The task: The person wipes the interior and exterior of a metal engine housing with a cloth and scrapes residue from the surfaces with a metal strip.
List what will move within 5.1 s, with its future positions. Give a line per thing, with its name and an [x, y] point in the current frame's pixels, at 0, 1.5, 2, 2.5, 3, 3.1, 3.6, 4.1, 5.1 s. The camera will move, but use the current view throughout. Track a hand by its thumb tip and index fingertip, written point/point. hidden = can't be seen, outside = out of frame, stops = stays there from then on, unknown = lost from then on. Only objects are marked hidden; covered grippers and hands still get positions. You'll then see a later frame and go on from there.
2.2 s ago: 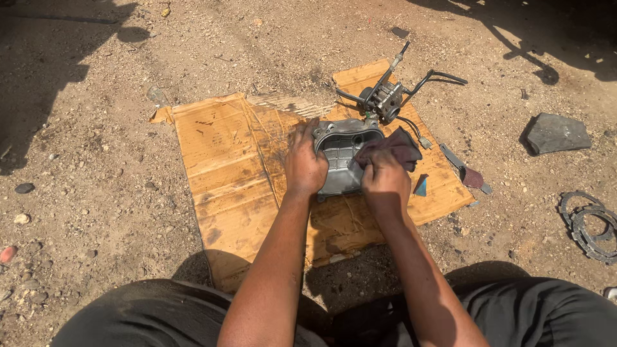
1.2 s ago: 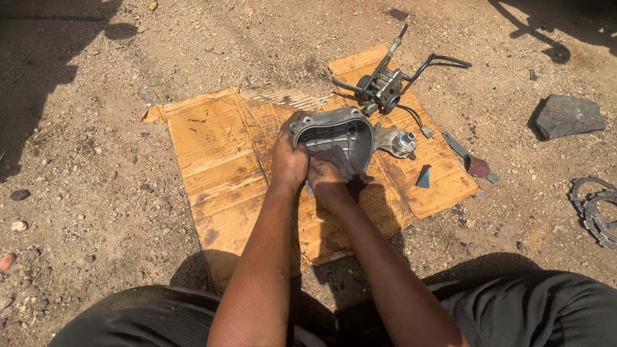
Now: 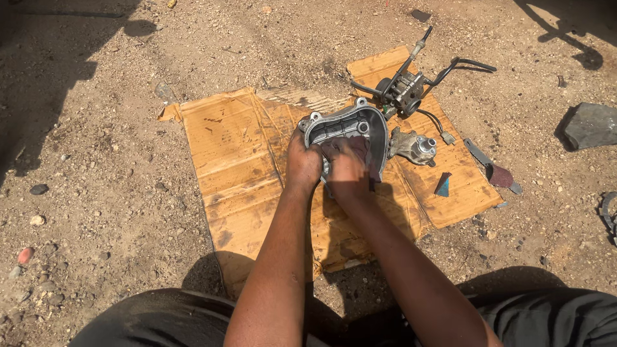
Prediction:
gray metal engine housing: [345, 141] [351, 154] [356, 154] [354, 159] [356, 154] [357, 158] [356, 160] [349, 153] [364, 145]
maroon cloth: [358, 152] [370, 138] [370, 153] [354, 175] [352, 164] [354, 173] [359, 168] [399, 208] [462, 162]
left hand: [314, 149]/[309, 120] [319, 151]/[309, 127] [319, 155]/[312, 125] [322, 150]/[309, 121] [320, 156]/[315, 120] [319, 158]/[314, 123] [324, 160]/[318, 126] [316, 148]/[307, 127] [329, 143]/[328, 124]
right hand: [335, 173]/[324, 148] [359, 164]/[351, 143] [357, 181]/[357, 182] [362, 206]/[344, 197] [341, 192]/[336, 184] [348, 206]/[334, 200] [369, 190]/[361, 173] [437, 205]/[425, 195] [411, 185]/[405, 190]

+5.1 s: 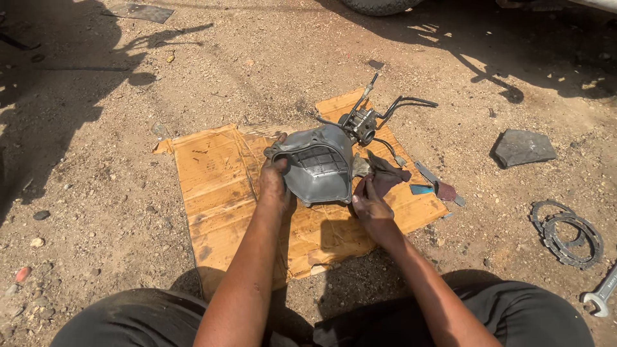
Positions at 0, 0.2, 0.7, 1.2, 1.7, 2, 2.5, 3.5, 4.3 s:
gray metal engine housing: [315, 166] [313, 162] [322, 182] [302, 178] [292, 195] [296, 178] [293, 165] [300, 165] [295, 168]
maroon cloth: [386, 176] [373, 188] [365, 210] [365, 201] [351, 200] [333, 208] [309, 281] stops
flat metal strip: [436, 182] [436, 182] [436, 182] [436, 182] [436, 182] [436, 182] [424, 185] [426, 164] [390, 170]
left hand: [284, 163]/[285, 148] [284, 165]/[291, 148] [297, 159]/[308, 140] [263, 178]/[253, 159] [294, 164]/[292, 180] [294, 150]/[296, 159] [287, 134]/[289, 154] [291, 137]/[291, 150] [290, 132]/[298, 146]
right hand: [352, 198]/[351, 204] [386, 184]/[366, 185] [380, 181]/[337, 191] [367, 165]/[338, 162] [320, 180]/[308, 180] [332, 220]/[338, 204] [411, 193]/[422, 191] [437, 150]/[438, 150] [396, 186]/[391, 167]

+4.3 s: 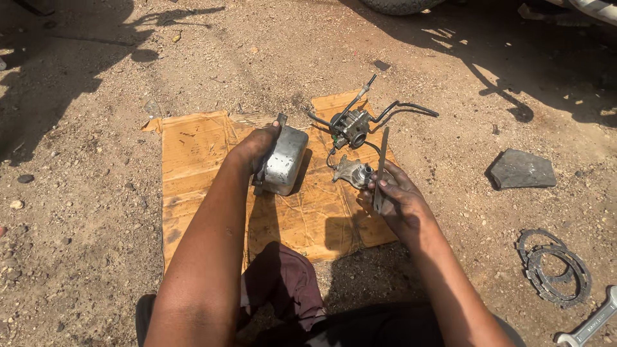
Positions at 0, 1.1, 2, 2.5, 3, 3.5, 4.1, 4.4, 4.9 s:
gray metal engine housing: [282, 159] [305, 163] [310, 162] stops
flat metal strip: [381, 169] [351, 176] [339, 144] [332, 144] [330, 149] [325, 147] [312, 148] [315, 148] [323, 151]
left hand: [279, 121]/[288, 136] [274, 137]/[280, 160] [281, 149]/[284, 171] [282, 147]/[286, 170] [284, 149]/[289, 169] [287, 148]/[290, 168] [286, 144]/[290, 162] stops
right hand: [380, 186]/[378, 166] [348, 181]/[358, 196] [328, 147]/[345, 164] [329, 148]/[347, 166] [330, 148]/[349, 163] [324, 149]/[342, 164] [313, 150]/[332, 162] [314, 153]/[332, 167] [323, 156]/[340, 169]

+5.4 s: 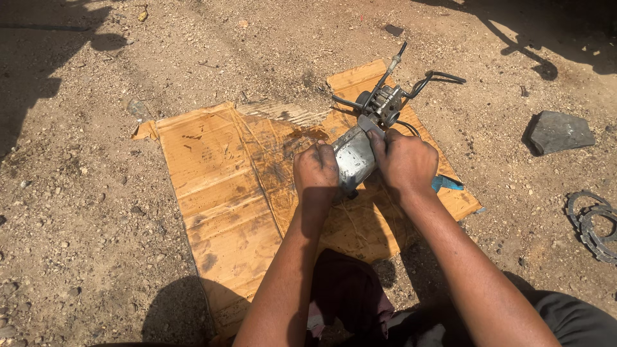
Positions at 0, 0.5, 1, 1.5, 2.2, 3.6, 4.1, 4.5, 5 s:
flat metal strip: [374, 132] [361, 134] [348, 149] [353, 144] [353, 146] [374, 140] [375, 138] [370, 145] [368, 151]
right hand: [364, 138]/[383, 151] [360, 147]/[379, 158] [351, 152]/[369, 161] [355, 150]/[374, 159] [354, 151]/[373, 160] [377, 141]/[393, 151] [369, 143]/[389, 154] [380, 154]/[380, 132] [372, 166]/[378, 154]

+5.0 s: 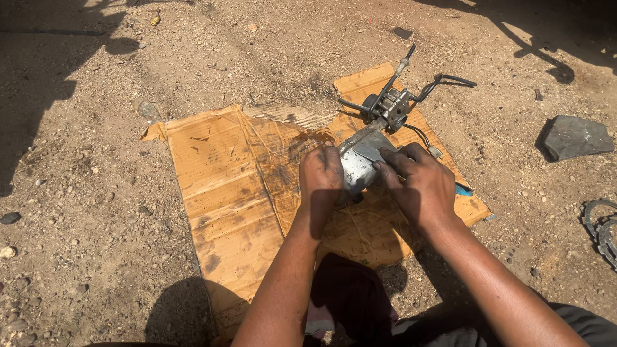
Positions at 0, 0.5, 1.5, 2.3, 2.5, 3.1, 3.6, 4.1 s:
gray metal engine housing: [360, 162] [360, 164] [360, 164] [359, 163] [359, 158] [358, 160] [332, 165] [335, 166]
flat metal strip: [376, 154] [366, 165] [383, 153] [387, 141] [388, 136] [387, 139] [400, 129] [377, 152]
left hand: [331, 145]/[335, 162] [329, 140]/[332, 164] [330, 142]/[330, 162] [327, 142]/[327, 166] [327, 142]/[327, 161] [327, 144]/[328, 167] [318, 128]/[314, 146] [318, 129]/[315, 144]
right hand: [380, 169]/[387, 157] [366, 178]/[375, 167] [380, 159]/[391, 154] [388, 147]/[399, 146] [389, 146]/[399, 144] [391, 145]/[399, 144] [407, 140]/[417, 132] [379, 153]/[396, 165]

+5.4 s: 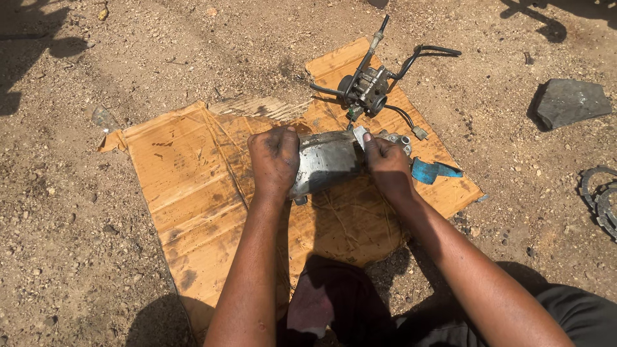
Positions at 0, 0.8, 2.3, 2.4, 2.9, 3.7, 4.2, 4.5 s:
gray metal engine housing: [323, 163] [326, 161] [328, 159] [328, 162] [331, 161] [333, 162] [341, 168] [343, 168]
flat metal strip: [363, 139] [371, 135] [365, 139] [356, 140] [366, 140] [360, 135] [350, 147] [353, 148]
left hand: [291, 127]/[295, 148] [293, 127]/[295, 149] [295, 128]/[296, 152] [297, 128]/[295, 152] [296, 129]/[297, 152] [304, 129]/[307, 155] [325, 129]/[327, 149] [327, 129]/[326, 149]
right hand: [370, 131]/[371, 147] [373, 135]/[375, 142] [363, 143]/[372, 148] [365, 141]/[369, 146] [366, 141]/[371, 146] [361, 145]/[366, 155] [359, 153]/[369, 146] [359, 154]/[369, 150]

